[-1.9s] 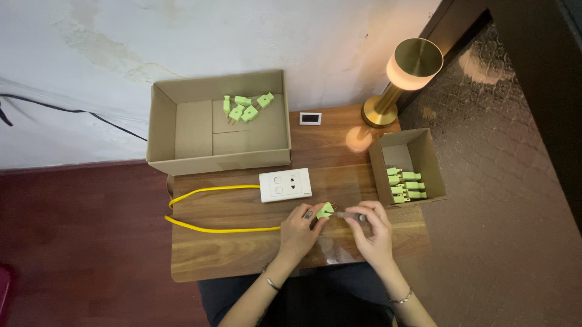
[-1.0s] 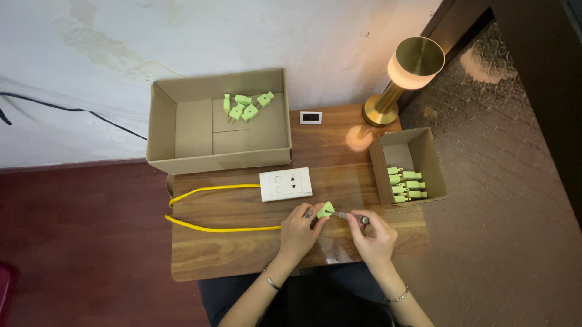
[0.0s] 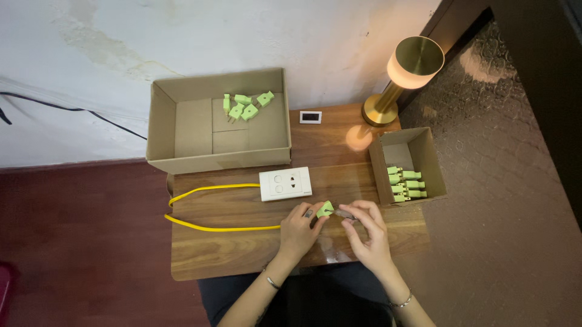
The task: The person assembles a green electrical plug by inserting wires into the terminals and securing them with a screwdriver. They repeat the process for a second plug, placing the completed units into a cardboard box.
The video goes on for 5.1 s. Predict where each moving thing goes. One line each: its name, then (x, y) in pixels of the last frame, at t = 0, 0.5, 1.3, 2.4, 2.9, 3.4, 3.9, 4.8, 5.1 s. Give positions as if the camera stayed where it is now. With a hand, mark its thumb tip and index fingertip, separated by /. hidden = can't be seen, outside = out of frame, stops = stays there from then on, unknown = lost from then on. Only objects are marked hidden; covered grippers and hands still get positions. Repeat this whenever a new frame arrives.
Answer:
right hand: (345, 222)/(341, 207) (356, 217)/(343, 209) (351, 217)/(344, 209) (352, 216)/(343, 211) (345, 220)/(341, 216) (356, 216)/(350, 210) (352, 217)/(349, 215) (344, 219)/(345, 212) (345, 219)/(342, 215)

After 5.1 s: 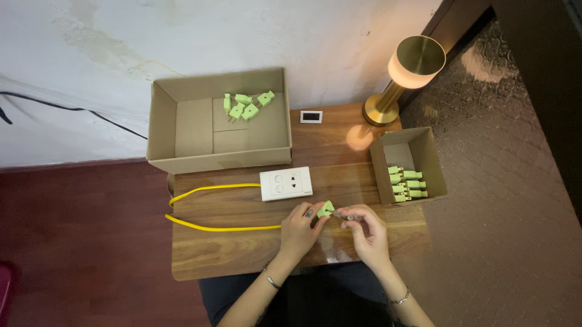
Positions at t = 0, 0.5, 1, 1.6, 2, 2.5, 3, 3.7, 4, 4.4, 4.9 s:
clear-handled tester screwdriver: (341, 215) (340, 215) (351, 216) (371, 202) stops
green plug cover: (326, 209) (326, 209) (327, 209) (327, 210) (328, 215) (327, 218) (326, 218) (327, 215) (335, 197) (332, 198) (331, 200)
left hand: (327, 218)/(323, 206) (327, 218)/(323, 205) (327, 217)/(322, 204) (327, 217)/(323, 204) (329, 223)/(326, 211) (321, 227)/(320, 212) (309, 223)/(308, 221) stops
right hand: (346, 218)/(343, 214) (344, 219)/(342, 217) (363, 220)/(357, 217) (374, 223)/(377, 221) (345, 224)/(344, 212) (331, 224)/(329, 212) (331, 228)/(328, 212) (332, 224)/(327, 208) (338, 206)/(336, 191) (338, 202)/(331, 193) (335, 205)/(330, 199)

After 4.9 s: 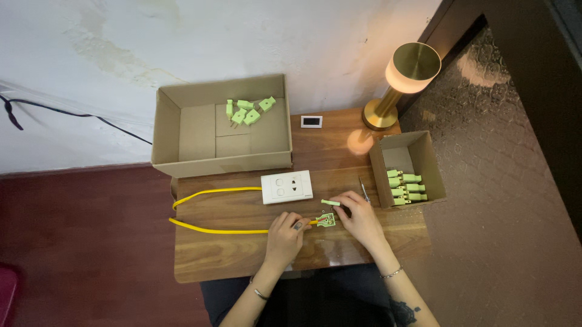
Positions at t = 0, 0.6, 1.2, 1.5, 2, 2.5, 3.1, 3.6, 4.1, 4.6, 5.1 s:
brass plug prong: (335, 216) (335, 216) (335, 216) (335, 215) (336, 215) (336, 215) (339, 205) stops
brass plug prong: (336, 222) (336, 222) (336, 222) (336, 222) (336, 222) (336, 222) (336, 222) (336, 222) (336, 221) (338, 217) (339, 210)
right hand: (335, 208)/(330, 202) (337, 203)/(332, 198) (346, 213)/(339, 209) (341, 216)/(339, 215) (339, 217)/(337, 215) (339, 217)/(337, 216) (347, 207)/(345, 206) (347, 209)/(344, 204) (339, 223)/(338, 221) (342, 219)/(341, 218) (345, 215)/(344, 212)

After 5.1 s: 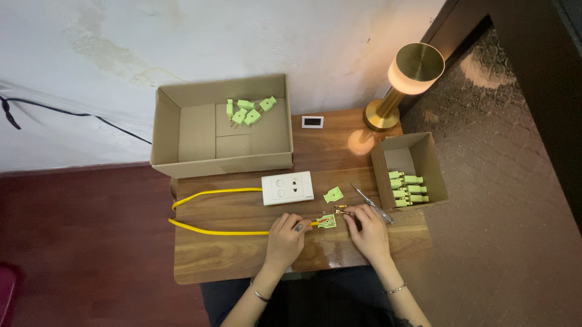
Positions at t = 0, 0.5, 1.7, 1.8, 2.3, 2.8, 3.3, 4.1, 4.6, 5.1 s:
brass plug prong: (340, 212) (339, 213) (339, 213) (339, 213) (339, 213) (339, 213) (339, 213) (339, 213) (337, 216) (333, 223)
left hand: (313, 227)/(309, 225) (305, 221)/(304, 221) (285, 216)/(283, 217) (285, 217)/(283, 218) (283, 218)/(281, 215) (283, 217)/(277, 212) (318, 236)/(316, 224) (321, 233)/(320, 221) stops
right hand: (346, 217)/(345, 213) (336, 229)/(334, 224) (335, 228)/(334, 226) (336, 228)/(335, 226) (336, 228)/(335, 226) (336, 228)/(335, 226) (336, 229)/(330, 225) (345, 216)/(343, 215) (342, 219)/(342, 219) (339, 225)/(338, 224)

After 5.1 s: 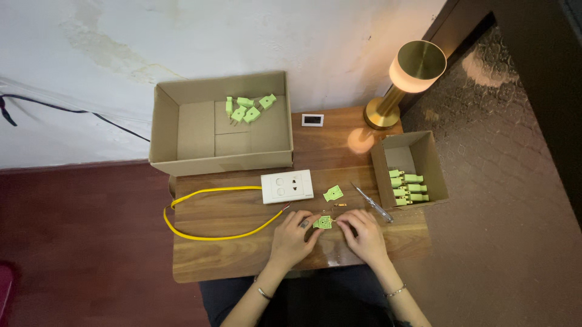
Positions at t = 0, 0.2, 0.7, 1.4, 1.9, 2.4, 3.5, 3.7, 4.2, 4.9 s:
brass plug prong: (341, 205) (341, 205) (341, 205) (341, 205) (340, 204) (333, 216) (332, 218) (330, 218) hidden hidden
right hand: (339, 223)/(338, 222) (337, 224)/(336, 223) (336, 226)/(334, 225) (335, 228)/(334, 225) (345, 208)/(342, 207) (337, 217)/(337, 217) (336, 219)/(333, 219) (334, 222)/(332, 220) (328, 226)/(329, 220) (330, 227)/(329, 220)

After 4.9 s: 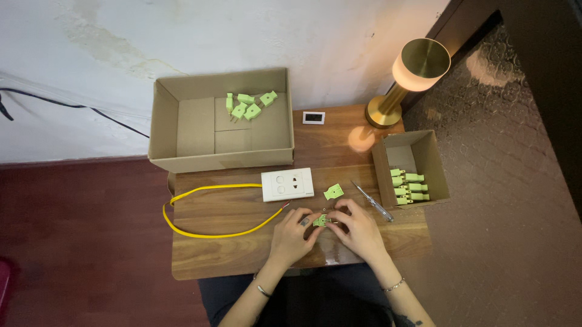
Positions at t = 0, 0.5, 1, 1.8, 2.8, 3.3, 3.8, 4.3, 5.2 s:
green plug cover: (334, 192) (334, 192) (333, 191) (335, 191) (333, 211) (324, 221) (324, 222) stops
right hand: (330, 226)/(329, 219) (330, 226)/(328, 218) (341, 206)/(328, 198) (338, 200)/(334, 193) (334, 221)/(332, 204) (327, 230)/(325, 215) (326, 230)/(323, 216) (326, 231)/(322, 217) (322, 234)/(319, 217)

